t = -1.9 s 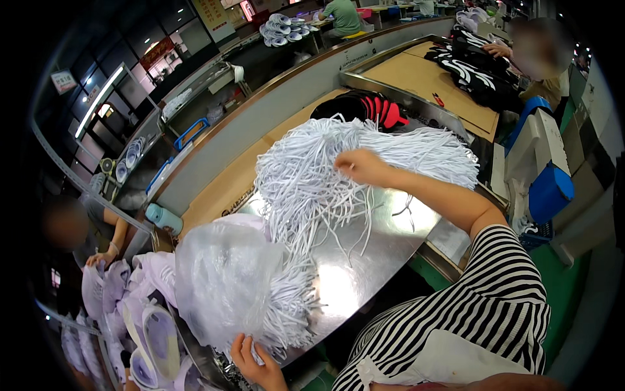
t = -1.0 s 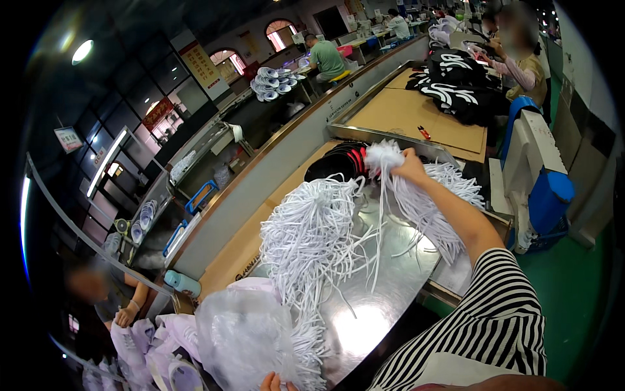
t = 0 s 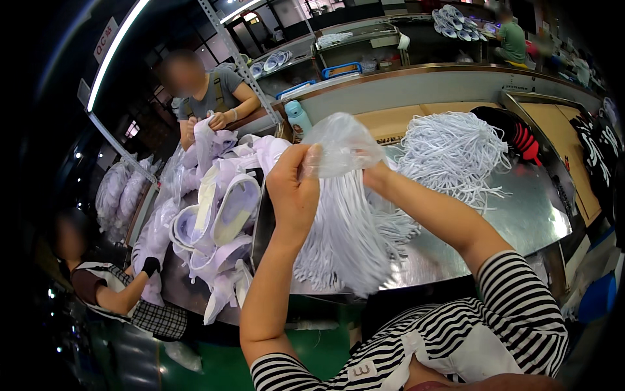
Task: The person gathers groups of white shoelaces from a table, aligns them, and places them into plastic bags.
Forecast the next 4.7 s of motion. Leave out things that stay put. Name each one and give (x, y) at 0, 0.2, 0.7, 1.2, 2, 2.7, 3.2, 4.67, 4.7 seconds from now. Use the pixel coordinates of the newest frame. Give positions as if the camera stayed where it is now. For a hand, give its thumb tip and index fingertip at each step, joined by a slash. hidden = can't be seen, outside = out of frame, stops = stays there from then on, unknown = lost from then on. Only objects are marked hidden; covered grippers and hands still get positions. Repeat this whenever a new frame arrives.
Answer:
translucent plastic bag: (340, 147) (336, 171) (348, 177) (345, 163) (346, 156) (345, 171) (337, 175) (330, 211) (333, 210)
bundle of white shoelaces: (347, 225) (335, 245) (335, 241) (331, 218) (341, 201) (366, 193) (341, 215) (319, 209) (323, 208)
left hand: (324, 150)/(324, 154) (355, 198)/(354, 171) (331, 264)/(303, 255) (392, 230)/(358, 216) (298, 195)/(297, 190) (328, 257)/(330, 249) (328, 251)/(324, 252) (278, 287)/(281, 283) (280, 289)/(283, 284)
right hand: (347, 142)/(336, 143) (334, 144)/(332, 142) (390, 258)/(384, 220) (392, 205)/(378, 211) (387, 182)/(378, 187) (385, 175)/(377, 183) (374, 178)/(365, 189) (316, 208)/(315, 201) (316, 204)/(317, 198)

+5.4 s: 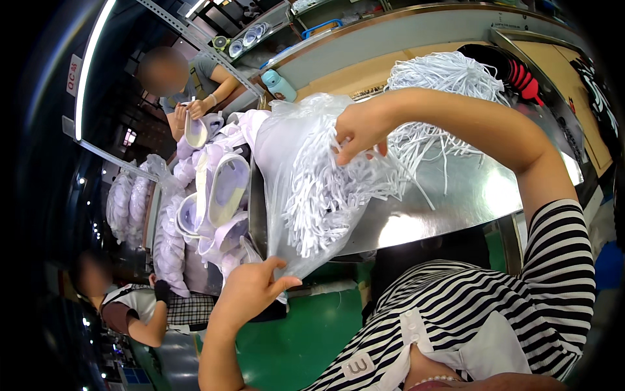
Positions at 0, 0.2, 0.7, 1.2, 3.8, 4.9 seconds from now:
translucent plastic bag: (308, 181) (318, 187) (338, 178) (325, 191) (248, 297) hidden
bundle of white shoelaces: (322, 191) (337, 187) (344, 199) (336, 215) (284, 325) hidden
left hand: (293, 280)/(278, 278) (314, 301)/(300, 297) (319, 300)/(320, 288) (329, 301)/(325, 299) (130, 332)/(139, 324) (199, 293)/(202, 278)
right hand: (340, 163)/(356, 155) (373, 148)/(380, 142) (381, 187)/(388, 153) (317, 164)/(314, 172) unknown

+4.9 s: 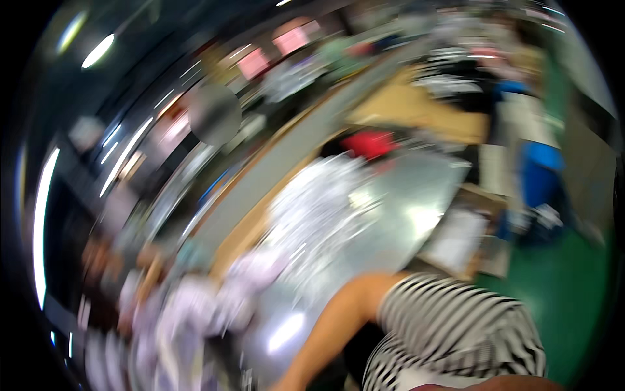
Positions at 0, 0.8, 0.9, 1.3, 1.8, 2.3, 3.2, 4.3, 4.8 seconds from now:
translucent plastic bag: hidden hidden hidden hidden hidden hidden outside outside (350, 354)
bundle of white shoelaces: hidden hidden hidden hidden hidden hidden outside (392, 369) (356, 356)
worktable drawer: (459, 235) (459, 235) (459, 235) (459, 234) (450, 223) (447, 220) (447, 220) hidden hidden
left hand: outside (324, 12)/(322, 14) (321, 14)/(320, 16) (386, 102)/(386, 98) (480, 199)/(476, 187) (535, 249)/(530, 231) (494, 356)/(491, 331) (402, 379)/(375, 359) (358, 347)/(329, 336)
right hand: outside (322, 288)/(310, 281) (371, 253)/(363, 245) (482, 235)/(486, 238) (446, 229)/(445, 232) (425, 320)/(406, 285) (424, 390)/(410, 380) (371, 387)/(343, 389) (335, 356)/(295, 331)

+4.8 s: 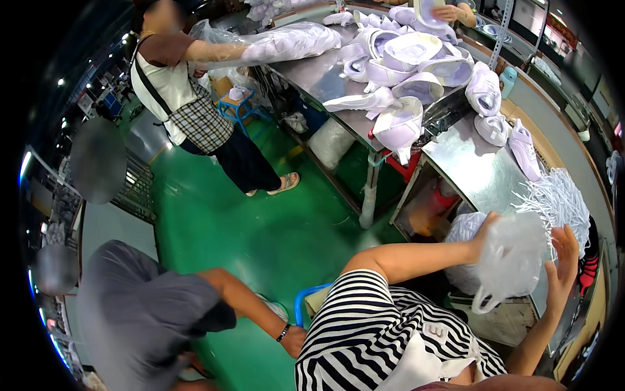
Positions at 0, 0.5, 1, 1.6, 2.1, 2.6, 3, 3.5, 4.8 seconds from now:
translucent plastic bag: (496, 254) (456, 236) (487, 192) (530, 109) stops
bundle of white shoelaces: (483, 256) (481, 258) (488, 209) (540, 125) (529, 120) stops
lavender laced shoe upper: (524, 150) (524, 150) (524, 150) (524, 150) (527, 156) (529, 146) (512, 75) (494, 75) (476, 54)
left hand: (514, 266)/(524, 240) (479, 264)/(489, 243) (494, 192)/(493, 178) (531, 100)/(528, 90) (524, 146)/(527, 132) (533, 150)/(535, 135) (512, 77)/(512, 61) (495, 88)/(496, 75) (463, 55)/(465, 46)
right hand: (547, 258)/(563, 225) (547, 285)/(551, 274) (552, 236)/(540, 235) (559, 197)/(552, 194) (558, 223)/(557, 218) (538, 159)/(539, 150) (539, 183)/(538, 178) (515, 178)/(513, 172) (502, 191)/(505, 184)

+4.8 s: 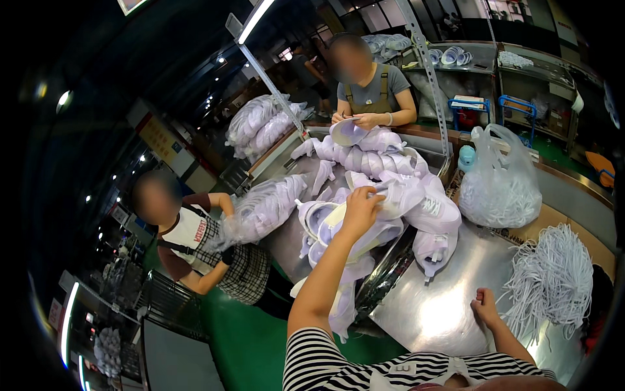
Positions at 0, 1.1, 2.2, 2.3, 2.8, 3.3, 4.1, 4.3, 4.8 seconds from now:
left hand: (381, 213)/(381, 199) (447, 302)/(450, 294) (446, 306)/(451, 298) (446, 307)/(451, 298) (447, 306)/(451, 297) (447, 309)/(451, 300) (456, 320)/(463, 315) stops
right hand: (473, 304)/(478, 293) (461, 292)/(459, 287) (463, 294)/(460, 291) (462, 294)/(459, 291) (463, 295)/(459, 292) (464, 292)/(462, 291) (385, 332)/(373, 315) (382, 329)/(370, 316) (382, 333)/(371, 324)

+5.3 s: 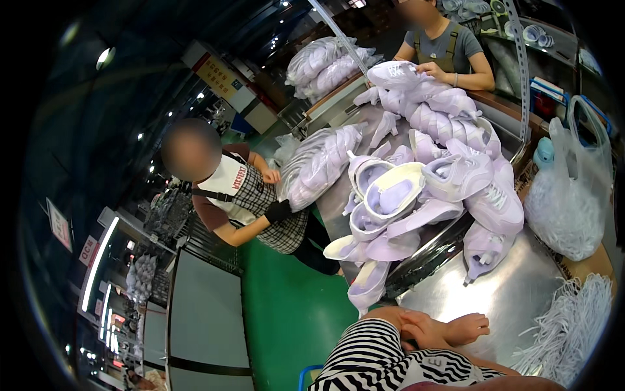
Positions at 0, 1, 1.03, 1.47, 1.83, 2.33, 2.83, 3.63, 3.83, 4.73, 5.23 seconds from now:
right hand: (401, 345)/(400, 331) (400, 346)/(398, 327) (400, 346)/(397, 326) (399, 344)/(397, 330) (404, 342)/(399, 327) (403, 343)/(396, 331) (403, 344)/(397, 336) (407, 342)/(400, 334) (436, 329)/(433, 316) unknown

